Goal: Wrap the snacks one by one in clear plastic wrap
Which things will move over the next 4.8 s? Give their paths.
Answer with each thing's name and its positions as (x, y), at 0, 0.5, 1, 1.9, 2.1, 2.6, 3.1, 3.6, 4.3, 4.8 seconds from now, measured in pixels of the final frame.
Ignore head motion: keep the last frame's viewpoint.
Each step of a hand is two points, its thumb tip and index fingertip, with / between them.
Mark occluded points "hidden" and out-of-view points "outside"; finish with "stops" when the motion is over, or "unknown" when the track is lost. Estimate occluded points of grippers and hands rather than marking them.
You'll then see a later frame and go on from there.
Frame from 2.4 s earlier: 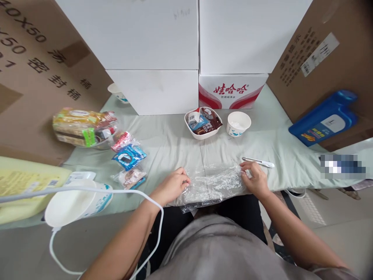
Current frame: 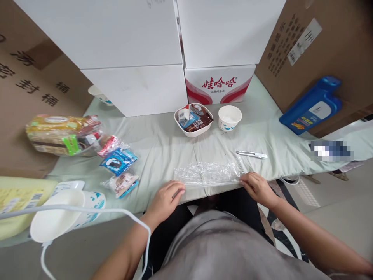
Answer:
clear plastic wrap sheet: (210, 177) (212, 171) (214, 174) (210, 166) (210, 165) (207, 159) (211, 160) (212, 161) (215, 157) (224, 126)
left hand: (182, 190)/(185, 191) (184, 168)/(183, 163) (208, 187)/(206, 171) (223, 206)/(225, 181) (222, 204)/(223, 181) (214, 179)/(216, 172) (209, 171)/(210, 170) (201, 171)/(208, 157) (206, 170)/(210, 164) (204, 169)/(208, 165)
right hand: (243, 182)/(239, 181) (238, 166)/(236, 160) (239, 187)/(236, 172) (210, 152)/(207, 149) (209, 152)/(208, 150) (207, 149)/(209, 149) (218, 169)/(217, 163) (216, 158)/(214, 159) (220, 146)/(219, 145) (228, 128)/(222, 127)

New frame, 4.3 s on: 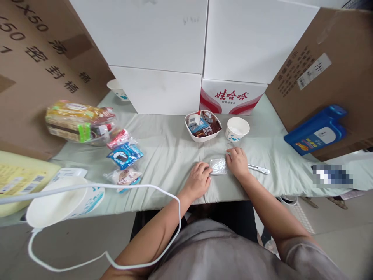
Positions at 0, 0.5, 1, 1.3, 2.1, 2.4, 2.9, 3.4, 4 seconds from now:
clear plastic wrap sheet: (219, 165) (232, 136) hidden hidden hidden hidden hidden hidden hidden
dark blue snack packet: (123, 156) (123, 156) (123, 156) (123, 156) (219, 174) (216, 173) (217, 173) (218, 169) (212, 169)
clear plastic wrap sheet: (124, 156) (124, 156) (124, 156) (124, 156) (221, 174) (217, 173) (218, 171) (220, 168) (213, 168)
white utility knife: (257, 169) (257, 169) (257, 169) (257, 169) (253, 169) (238, 171) (248, 167) stops
left hand: (209, 177)/(213, 172) (207, 176)/(211, 172) (208, 175)/(211, 173) (201, 172)/(205, 169) (209, 178)/(214, 182) (205, 177)/(209, 175) (209, 176)/(211, 173) (208, 178)/(210, 175) (183, 167)/(182, 164)
right hand: (225, 155)/(224, 154) (235, 139)/(230, 137) (230, 129)/(230, 129) (244, 143)/(245, 143) (253, 171)/(252, 167) (238, 173)/(232, 170) (230, 169)/(229, 163) (212, 184)/(208, 181) (244, 166)/(241, 165)

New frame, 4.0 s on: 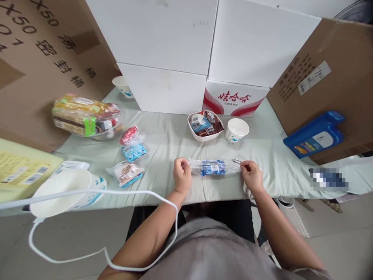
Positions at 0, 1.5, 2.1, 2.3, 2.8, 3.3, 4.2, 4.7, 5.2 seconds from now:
dark blue snack packet: (213, 168) (207, 176) (205, 173) (206, 172) (212, 172) (210, 174) (229, 132) (208, 118) (212, 120)
clear plastic wrap sheet: (214, 167) (210, 175) (197, 172) (198, 172) (210, 172) (209, 180) (210, 178) (216, 178) (199, 180)
left hand: (185, 165)/(184, 162) (197, 170)/(201, 168) (207, 181)/(209, 182) (206, 188)/(209, 191) (203, 175)/(205, 171) (208, 207)/(209, 204) (203, 199)/(202, 178) (204, 201)/(202, 179) (188, 184)/(181, 173)
right hand: (244, 167)/(242, 165) (227, 168)/(224, 172) (217, 176)/(214, 171) (220, 164)/(219, 166) (226, 172)/(222, 173) (221, 196)/(216, 193) (229, 135)/(227, 129) (208, 116)/(212, 117) (221, 197)/(216, 181)

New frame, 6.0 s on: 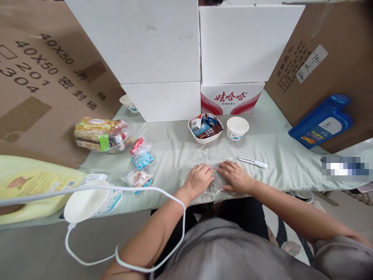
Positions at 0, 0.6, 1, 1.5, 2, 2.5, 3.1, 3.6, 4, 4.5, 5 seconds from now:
clear plastic wrap sheet: (212, 179) (208, 183) (214, 180) (213, 181) (212, 180) (208, 170) (210, 167) stops
left hand: (212, 178)/(212, 171) (228, 192)/(223, 170) (228, 195)/(225, 172) (219, 182)/(215, 166) (197, 209)/(198, 200) (183, 171)/(182, 167) (209, 187)/(212, 173) (189, 168)/(187, 163) (192, 169)/(190, 166) (195, 167)/(188, 163) (181, 163)/(180, 159)
right hand: (221, 189)/(217, 169) (227, 168)/(230, 166) (235, 144)/(242, 144) (236, 200)/(230, 198) (240, 196)/(234, 195) (232, 165)/(232, 161) (238, 155)/(238, 150) (227, 182)/(223, 176) stops

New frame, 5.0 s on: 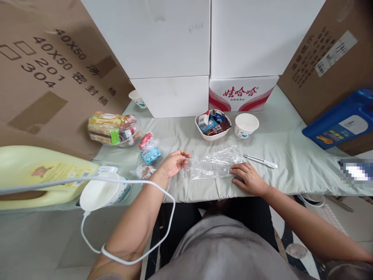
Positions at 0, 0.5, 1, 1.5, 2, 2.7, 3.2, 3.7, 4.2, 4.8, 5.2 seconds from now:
clear plastic wrap sheet: (214, 163) (215, 162) (214, 166) (212, 166) (208, 167) (210, 166) (210, 165) (209, 165) (208, 168) (208, 167) (211, 167)
left hand: (188, 158)/(187, 155) (212, 190)/(215, 179) (201, 170)/(194, 167) (186, 164)/(184, 162) (218, 174)/(219, 166) (219, 176)/(220, 165) (219, 176)/(220, 165) (219, 177)/(220, 165) (198, 181)/(189, 164) (179, 168)/(180, 165) (193, 168)/(194, 164)
right hand: (234, 180)/(230, 173) (233, 180)/(231, 173) (233, 179)/(230, 173) (237, 175)/(233, 171) (224, 161)/(224, 156) (225, 162)/(228, 160) (230, 149)/(233, 147) (236, 145)/(234, 145) (229, 182)/(226, 163) (237, 162)/(236, 163) (233, 164)/(233, 162)

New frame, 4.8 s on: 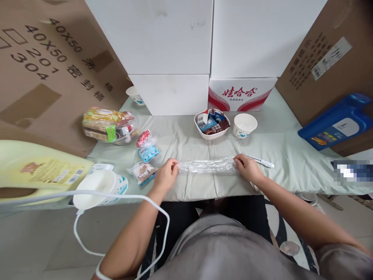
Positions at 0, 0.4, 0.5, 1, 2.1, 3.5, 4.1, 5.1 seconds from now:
clear plastic wrap sheet: (206, 166) (210, 166) (207, 167) (219, 167) (216, 167) (243, 122) hidden hidden
red snack packet in clear wrap: (143, 138) (143, 138) (143, 138) (143, 138) (143, 138) (143, 138) (143, 138) (177, 130)
left hand: (177, 166)/(178, 164) (191, 166)/(192, 163) (208, 175)/(207, 166) (226, 199)/(229, 178) (210, 174)/(214, 170) (208, 172)/(211, 169) (209, 173)/(212, 170) (175, 138)/(173, 129)
right hand: (236, 161)/(234, 162) (231, 163)/(231, 162) (232, 167)/(233, 168) (235, 163)/(228, 166) (222, 186)/(216, 180) (243, 126)/(242, 125) (210, 144)/(206, 135) (252, 164)/(249, 159)

